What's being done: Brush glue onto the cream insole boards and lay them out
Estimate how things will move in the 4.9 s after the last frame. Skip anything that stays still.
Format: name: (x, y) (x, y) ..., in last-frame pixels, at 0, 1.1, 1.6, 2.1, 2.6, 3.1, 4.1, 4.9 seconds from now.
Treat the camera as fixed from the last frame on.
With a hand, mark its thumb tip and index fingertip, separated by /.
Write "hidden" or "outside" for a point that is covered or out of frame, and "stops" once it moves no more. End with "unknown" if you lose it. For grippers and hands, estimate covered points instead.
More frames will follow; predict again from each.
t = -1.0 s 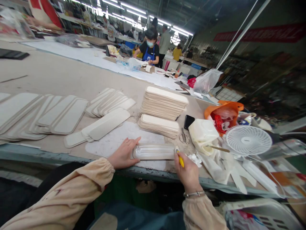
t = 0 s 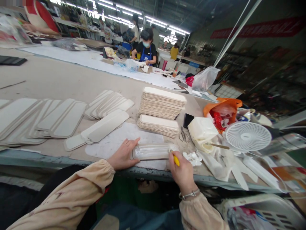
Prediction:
yellow-handled glue brush: (175, 158) (163, 155) (176, 155) (177, 157) (183, 153) (183, 153) (187, 154) (184, 152)
left hand: (138, 160)/(141, 139) (138, 160)/(141, 139) (138, 160)/(141, 140) (138, 164)/(141, 142) (106, 133)/(101, 129) (105, 134)/(101, 124) (106, 133)/(105, 130) (106, 131)/(105, 132)
right hand: (172, 155)/(171, 156) (162, 152)/(159, 155) (175, 149)/(173, 155) (173, 155)/(173, 155) (180, 148)/(179, 153) (180, 148)/(180, 152) (185, 150)/(184, 152) (183, 148)/(181, 151)

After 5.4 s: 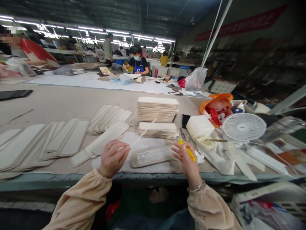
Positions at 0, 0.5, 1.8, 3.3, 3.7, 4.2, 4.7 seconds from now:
yellow-handled glue brush: (186, 148) (187, 150) (183, 148) (183, 152) (186, 150) (187, 136) (185, 131)
grey-beige backing board: (154, 156) (154, 156) (157, 158) (156, 157) (156, 155) (157, 151) (156, 149)
cream insole board: (139, 137) (162, 154) (157, 154) (155, 156) (156, 154) (157, 150) (156, 148)
left hand: (127, 150)/(129, 148) (145, 160)/(146, 152) (139, 160)/(138, 151) (138, 158)/(138, 152) (138, 158)/(139, 150) (144, 156)/(146, 153) (142, 155)/(147, 156)
right hand: (183, 146)/(183, 148) (177, 149)/(186, 149) (174, 149)/(181, 148) (177, 153)/(179, 151) (178, 150)/(183, 149) (179, 138)/(188, 137) (176, 131)/(185, 132)

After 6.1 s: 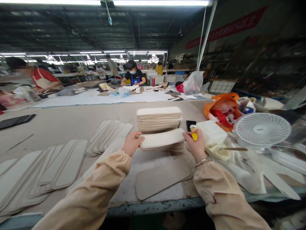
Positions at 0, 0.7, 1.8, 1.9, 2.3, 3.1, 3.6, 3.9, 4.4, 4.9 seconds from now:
yellow-handled glue brush: (194, 133) (201, 159) (175, 170) (183, 168) (193, 172) (170, 176) (166, 177) (165, 174) (203, 164) (169, 193)
grey-beige backing board: (164, 177) (163, 178) (158, 180) (161, 179) (163, 177) (160, 178) (163, 177) stops
left hand: (144, 137)/(142, 134) (144, 207)/(141, 169) (144, 196)/(142, 165) (145, 196)/(143, 165) (145, 195)/(144, 166) (145, 196)/(143, 165) (148, 197)/(143, 164) (147, 197)/(143, 164) (147, 194)/(143, 164) (147, 194)/(144, 164)
right hand: (184, 133)/(191, 132) (198, 154)/(193, 154) (171, 166)/(171, 170) (178, 163)/(179, 168) (186, 169)/(185, 169) (168, 171)/(167, 177) (164, 173)/(163, 177) (162, 170)/(162, 175) (198, 160)/(196, 161) (163, 193)/(162, 196)

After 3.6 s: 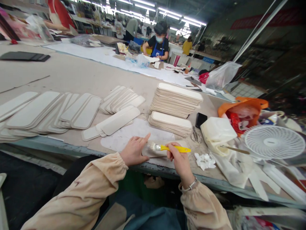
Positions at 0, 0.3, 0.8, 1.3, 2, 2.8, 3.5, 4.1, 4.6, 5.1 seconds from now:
yellow-handled glue brush: (170, 148) (168, 147) (204, 150) (168, 160) (187, 155) (158, 154) (171, 148) (168, 150) (188, 151) (195, 150)
left hand: (147, 158)/(150, 134) (147, 158)/(150, 134) (148, 156)/(150, 134) (147, 156)/(151, 134) (148, 156)/(151, 133) (147, 156)/(149, 132) (148, 158)/(150, 131) (148, 158)/(151, 133) (148, 160)/(151, 134) (119, 125)/(115, 120)
right hand: (169, 145)/(166, 148) (167, 143)/(165, 147) (201, 145)/(198, 147) (164, 158)/(162, 160) (185, 152)/(183, 155) (157, 152)/(153, 155) (167, 145)/(165, 148) (166, 146)/(165, 151) (184, 147)/(182, 152) unknown

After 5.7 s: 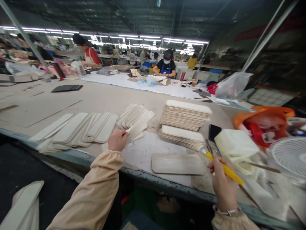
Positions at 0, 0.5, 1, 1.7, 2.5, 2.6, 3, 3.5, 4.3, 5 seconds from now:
yellow-handled glue brush: (220, 165) (221, 167) (222, 166) (216, 164) (211, 162) (210, 162) (208, 162) (207, 162) (190, 167) (213, 168)
cream insole board: (139, 126) (136, 132) (137, 130) (184, 163) (176, 163) (176, 163) (176, 164) (176, 164) (173, 163) (177, 164)
left hand: (127, 133)/(127, 135) (139, 139)/(134, 136) (136, 137)/(135, 138) (167, 165)/(170, 164) (153, 159)/(155, 152) (153, 159)/(155, 151) (153, 159)/(156, 152) (156, 162)/(154, 149) (157, 162)/(154, 152) (160, 160)/(157, 156)
right hand: (215, 159)/(213, 160) (216, 159)/(213, 160) (219, 160)/(214, 161) (210, 161)/(214, 162) (200, 160)/(208, 159) (199, 161)/(205, 159) (198, 161)/(203, 160) (198, 162)/(202, 160) (186, 170)/(185, 170) (204, 168)/(207, 167)

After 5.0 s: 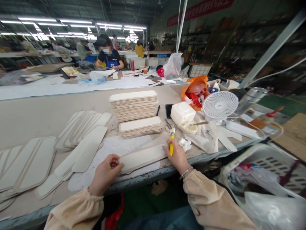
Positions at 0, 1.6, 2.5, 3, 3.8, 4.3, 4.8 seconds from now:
yellow-handled glue brush: (172, 143) (166, 136) (167, 133) (168, 133) (169, 135) (160, 144) (161, 141)
grey-beige backing board: (143, 158) (145, 149) (153, 162) (155, 167) (156, 168) (149, 170) (148, 175)
cream insole board: (143, 157) (137, 149) (150, 162) (151, 166) (149, 169) (140, 172) (142, 176)
left hand: (124, 163)/(120, 161) (120, 153)/(123, 149) (148, 186)/(153, 179) (146, 191)/(154, 181) (146, 192)/(154, 185) (141, 171)/(146, 170) (145, 174)/(147, 171)
right hand: (166, 146)/(168, 144) (160, 139)/(165, 136) (160, 135)/(167, 133) (160, 137)/(167, 133) (160, 138)/(169, 135) (148, 147)/(157, 142) (150, 144)/(160, 141)

